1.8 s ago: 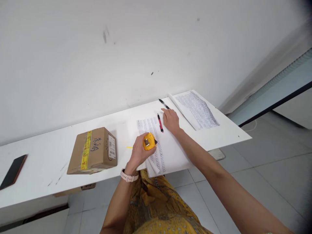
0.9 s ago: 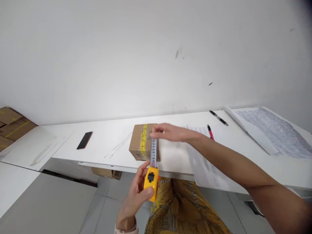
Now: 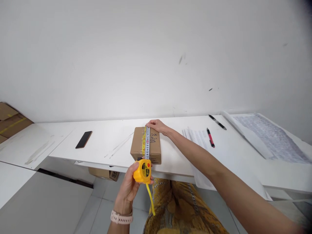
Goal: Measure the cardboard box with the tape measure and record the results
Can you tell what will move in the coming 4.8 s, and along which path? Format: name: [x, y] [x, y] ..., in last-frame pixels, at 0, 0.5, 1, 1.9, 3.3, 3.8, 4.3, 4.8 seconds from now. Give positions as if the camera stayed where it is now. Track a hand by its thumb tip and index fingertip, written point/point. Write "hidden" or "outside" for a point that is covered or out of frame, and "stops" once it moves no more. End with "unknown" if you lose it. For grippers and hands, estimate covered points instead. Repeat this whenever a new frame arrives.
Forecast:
yellow tape measure: [143, 172] [142, 170] [115, 148] [124, 147] [135, 196] [130, 178] [130, 154] [137, 157]
cardboard box with yellow tape and handwriting: [146, 144] [146, 144] [146, 144] [146, 144] [146, 144] [147, 140] [145, 132] [149, 137]
left hand: [140, 161]/[146, 159] [139, 162]/[146, 157] [114, 141]/[121, 139] [123, 141]/[130, 138] [130, 199]/[140, 181] [125, 175]/[131, 165] [128, 151]/[129, 148] [134, 153]/[136, 151]
right hand: [146, 126]/[148, 128] [148, 124]/[147, 127] [160, 147]/[164, 150] [158, 149]/[159, 150] [158, 156]/[154, 148] [150, 148]/[148, 138] [148, 141]/[146, 130] [153, 142]/[152, 133]

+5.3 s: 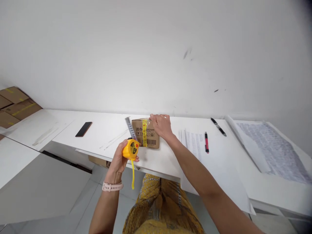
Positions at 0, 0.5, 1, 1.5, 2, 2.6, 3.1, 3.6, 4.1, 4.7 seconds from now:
yellow tape measure: [131, 150] [144, 148] [145, 160] [147, 160] [142, 171] [168, 161] [193, 135] [191, 133] [191, 130] [190, 130]
red pen: [207, 142] [207, 142] [207, 142] [207, 142] [207, 142] [208, 139] [211, 136] [220, 132] [218, 134] [219, 137]
left hand: [128, 140]/[134, 142] [146, 137]/[148, 141] [147, 156]/[147, 150] [149, 157]/[149, 151] [141, 168]/[144, 160] [172, 161]/[169, 145] [200, 137]/[193, 133] [195, 135]/[190, 125] [198, 137]/[203, 129] [199, 140]/[203, 138]
right hand: [151, 115]/[149, 122] [149, 114]/[151, 123] [148, 115]/[150, 121] [148, 115]/[151, 121] [153, 119]/[152, 127] [218, 129]/[215, 131] [219, 135]/[212, 132] [223, 122]/[214, 125] [211, 127]/[208, 132] [209, 131]/[210, 133]

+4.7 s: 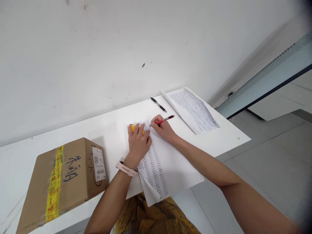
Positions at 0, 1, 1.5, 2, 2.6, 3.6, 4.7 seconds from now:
left hand: [147, 136]/[150, 132] [148, 136]/[150, 133] [148, 136]/[150, 133] [148, 136]/[150, 133] [148, 136]/[150, 133] [148, 136]/[150, 134] [146, 135]/[142, 123]

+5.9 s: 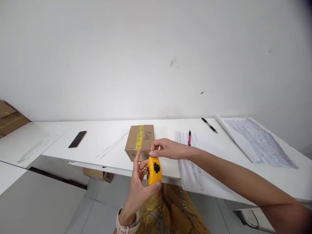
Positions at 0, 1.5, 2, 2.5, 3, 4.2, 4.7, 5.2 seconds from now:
yellow tape measure: [155, 172] [125, 188] [109, 144] [118, 141] [116, 144] [121, 164] [121, 159] [129, 154]
cardboard box with yellow tape and handwriting: [140, 142] [140, 142] [140, 142] [140, 142] [140, 142] [143, 146] [148, 152] [152, 153]
left hand: [158, 178]/[140, 150] [121, 185]/[130, 168] [107, 136]/[113, 139] [115, 139]/[118, 136] [107, 132]/[111, 133] [115, 162]/[120, 158] [117, 157]/[123, 152] [124, 150]/[129, 149]
right hand: [149, 152]/[153, 153] [143, 119]/[150, 123] [155, 144]/[160, 150] [149, 148]/[151, 151] [149, 149]/[151, 152] [158, 130]/[153, 128] unknown

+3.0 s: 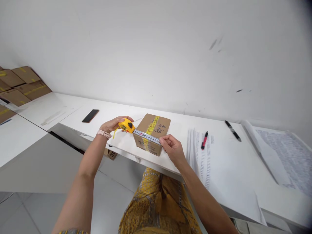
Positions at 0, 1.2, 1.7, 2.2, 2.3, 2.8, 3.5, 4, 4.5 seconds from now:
yellow tape measure: [127, 126] [128, 147] [130, 142] [138, 139] [141, 138] [159, 154] [160, 163] [161, 156] [162, 169]
cardboard box with yellow tape and handwriting: [152, 134] [152, 135] [158, 141] [161, 143] [166, 141] [165, 140] [166, 136] stops
left hand: [119, 112]/[123, 115] [123, 143]/[128, 141] [126, 139]/[132, 135] [134, 134]/[139, 134] [135, 134]/[140, 132] [158, 151]/[162, 143] [154, 154]/[164, 151] [155, 148]/[168, 147] [161, 171]/[165, 158]
right hand: [160, 139]/[160, 143] [172, 122]/[166, 119] unknown

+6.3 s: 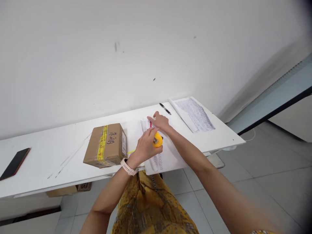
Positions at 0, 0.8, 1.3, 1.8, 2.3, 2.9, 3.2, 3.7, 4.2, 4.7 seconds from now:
red pen: [151, 124] [165, 119] stops
left hand: [159, 146]/[160, 130] [156, 140]/[156, 129] stops
right hand: [150, 119]/[153, 118] [160, 115]/[158, 119] [156, 121]/[161, 122] [157, 121]/[162, 124] stops

